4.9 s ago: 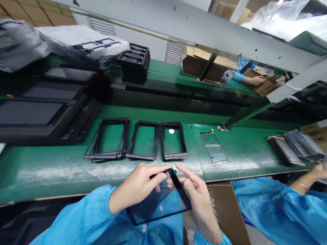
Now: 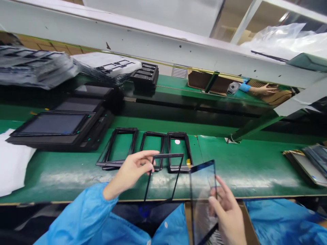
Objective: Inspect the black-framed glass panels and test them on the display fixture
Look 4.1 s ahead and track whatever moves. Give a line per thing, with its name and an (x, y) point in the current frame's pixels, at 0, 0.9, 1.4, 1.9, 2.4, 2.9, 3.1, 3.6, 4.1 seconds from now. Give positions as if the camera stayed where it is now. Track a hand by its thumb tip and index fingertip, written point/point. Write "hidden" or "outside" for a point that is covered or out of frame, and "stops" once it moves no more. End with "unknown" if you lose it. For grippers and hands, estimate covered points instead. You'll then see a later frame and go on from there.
black-framed glass panel: (204, 202) (177, 200) (173, 199) (173, 197) (173, 194) (171, 208) (172, 208) (169, 199) (169, 194)
thin black plastic frame: (164, 178) (169, 194) (172, 195) (172, 195) (173, 194) (170, 208) (171, 208) (169, 199) (168, 194)
left hand: (155, 165)/(158, 154) (158, 174)/(161, 162) (159, 174)/(160, 160) (157, 173)/(159, 159) (158, 171)/(159, 158) (160, 185)/(162, 172) (159, 184)/(162, 173) (163, 183)/(168, 167) (154, 176)/(149, 164)
right hand: (211, 193)/(217, 177) (186, 192)/(194, 174) (182, 191)/(191, 174) (182, 191)/(191, 174) (181, 191)/(190, 175) (193, 178)/(189, 175) (193, 179)/(190, 177) (193, 183)/(184, 186) (202, 182)/(195, 189)

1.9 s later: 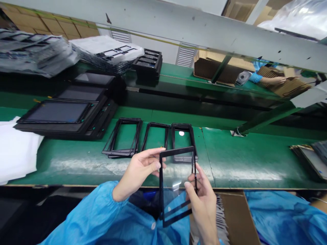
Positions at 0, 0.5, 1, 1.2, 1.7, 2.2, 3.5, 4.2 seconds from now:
black-framed glass panel: (178, 185) (178, 182) (177, 195) (177, 195) (175, 187) (174, 182) (170, 195) (172, 192)
thin black plastic frame: (177, 184) (177, 183) (175, 195) (176, 195) (174, 187) (172, 183) (169, 195) (171, 191)
left hand: (163, 163)/(164, 149) (163, 160)/(164, 148) (165, 174)/(167, 162) (165, 173)/(167, 162) (169, 172)/(174, 157) (159, 165)/(154, 153) (168, 168)/(172, 165) (168, 175)/(171, 165)
right hand: (187, 180)/(196, 164) (186, 180)/(195, 165) (199, 168)/(195, 165) (200, 169)/(195, 167) (198, 173)/(189, 175) (208, 172)/(200, 178) (200, 171)/(189, 172) (204, 165)/(191, 162)

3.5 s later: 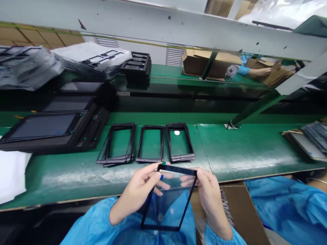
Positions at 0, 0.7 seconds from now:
left hand: (163, 170)/(168, 167) (164, 178)/(168, 166)
right hand: (195, 168)/(186, 172) (199, 163)/(187, 161)

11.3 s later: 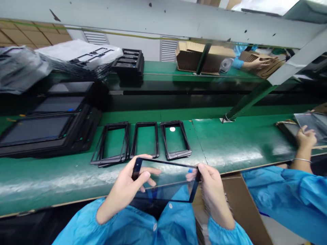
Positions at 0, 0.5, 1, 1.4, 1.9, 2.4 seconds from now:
black-framed glass panel: (165, 180) (166, 182) (168, 188) (167, 188) (169, 194) (169, 182)
thin black plastic frame: (165, 180) (166, 182) (168, 188) (167, 188) (169, 194) (169, 182)
left hand: (151, 167)/(148, 158) (150, 167)/(145, 149) (162, 171)/(170, 168) (164, 166)/(171, 159) (162, 169)/(166, 160) (153, 166)/(152, 156)
right hand: (199, 162)/(191, 173) (196, 168)/(193, 163) (193, 172)/(190, 169) (192, 163)/(180, 162) (192, 166)/(184, 171) (204, 160)/(194, 157)

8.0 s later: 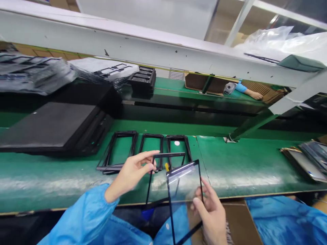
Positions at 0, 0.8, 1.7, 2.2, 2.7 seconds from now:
black-framed glass panel: (186, 202) (168, 195) (168, 191) (167, 205) (169, 204)
thin black plastic frame: (165, 180) (169, 193) (171, 193) (167, 207) (166, 207)
left hand: (155, 164)/(160, 152) (154, 176)/(157, 159) (156, 172)/(157, 158) (155, 184)/(158, 170) (154, 185)/(156, 172)
right hand: (196, 196)/(203, 180) (180, 191)/(190, 175) (181, 192)/(189, 176) (189, 174)/(184, 172) (188, 176)/(185, 174)

